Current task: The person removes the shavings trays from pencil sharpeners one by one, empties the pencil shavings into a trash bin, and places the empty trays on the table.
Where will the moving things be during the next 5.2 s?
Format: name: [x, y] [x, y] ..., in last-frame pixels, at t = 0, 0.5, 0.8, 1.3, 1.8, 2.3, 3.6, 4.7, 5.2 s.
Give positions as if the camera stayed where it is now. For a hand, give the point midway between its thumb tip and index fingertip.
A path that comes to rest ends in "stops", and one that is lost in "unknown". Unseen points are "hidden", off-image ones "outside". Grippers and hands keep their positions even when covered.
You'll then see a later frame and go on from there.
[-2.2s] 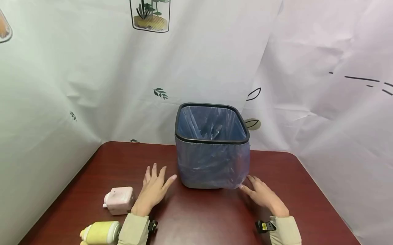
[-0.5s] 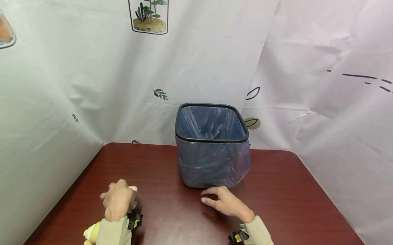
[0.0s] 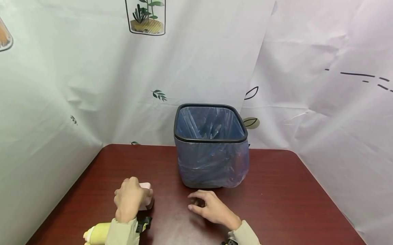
pink pencil sharpener: [141, 195] [159, 195] [169, 197] [174, 199] [175, 200] [176, 201] [177, 203] [166, 196] [157, 194]
clear plastic shavings tray: [150, 202] [168, 202] [177, 205] [183, 206] [185, 206] [186, 207] [187, 209] [182, 205] [181, 205]
left hand: [139, 193] [156, 192] [166, 192] [172, 192] [174, 195] [175, 193] [179, 198] [164, 190] [155, 187]
right hand: [185, 206] [181, 205] [180, 204] [177, 208] [177, 208] [178, 208] [181, 214] stops

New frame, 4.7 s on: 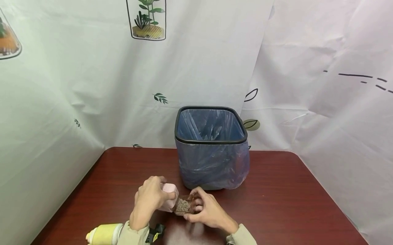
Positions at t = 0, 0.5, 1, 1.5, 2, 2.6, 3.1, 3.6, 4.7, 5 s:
pink pencil sharpener: [167, 197] [158, 195] [151, 197] [146, 198] [136, 199] [130, 201] [127, 202] [128, 202] [123, 205] [123, 205]
clear plastic shavings tray: [184, 206] [183, 206] [182, 205] [183, 204] [184, 204] [185, 207] [185, 208] [192, 205] [201, 198] [203, 194]
left hand: [166, 191] [157, 188] [149, 190] [144, 192] [132, 194] [127, 196] [125, 197] [126, 197] [136, 174] [154, 159]
right hand: [184, 210] [183, 212] [182, 210] [181, 209] [182, 209] [184, 211] [184, 213] [191, 208] [202, 200] [204, 198]

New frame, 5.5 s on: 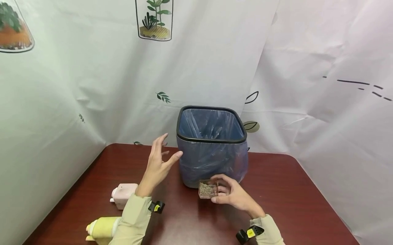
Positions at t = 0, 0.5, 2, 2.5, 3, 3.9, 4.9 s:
clear plastic shavings tray: [208, 189] [214, 190] [226, 185] [229, 181] [226, 180] [227, 175] [230, 170]
left hand: [171, 145] [174, 132] [181, 132] stops
right hand: [210, 192] [215, 192] [228, 187] [231, 184] [228, 183] [229, 177] [232, 172]

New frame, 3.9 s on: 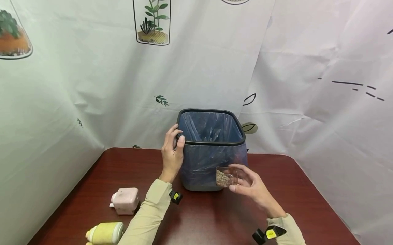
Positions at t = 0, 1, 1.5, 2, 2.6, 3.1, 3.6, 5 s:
clear plastic shavings tray: [227, 177] [230, 172] [231, 167] [234, 160] [236, 150] [235, 143] [233, 138] [227, 128]
right hand: [228, 178] [232, 173] [233, 168] [237, 161] [239, 150] [238, 142] [236, 137] [225, 127]

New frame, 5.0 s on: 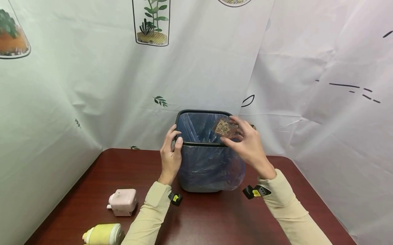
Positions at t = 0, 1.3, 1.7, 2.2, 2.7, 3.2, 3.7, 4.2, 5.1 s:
clear plastic shavings tray: [225, 129] [224, 123] stops

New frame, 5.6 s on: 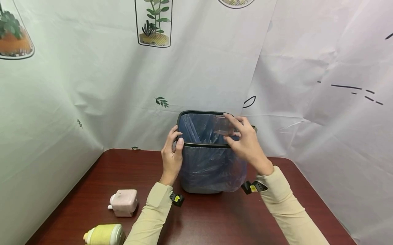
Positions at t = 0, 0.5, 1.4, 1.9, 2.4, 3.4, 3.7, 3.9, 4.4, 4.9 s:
clear plastic shavings tray: [224, 125] [223, 126] [222, 129] [224, 130] [223, 134] [227, 145] [227, 148] [226, 151] [227, 157] [227, 160]
right hand: [222, 126] [224, 126] [226, 127] [227, 129] [226, 134] [230, 145] [231, 148] [229, 150] [229, 157] [230, 161]

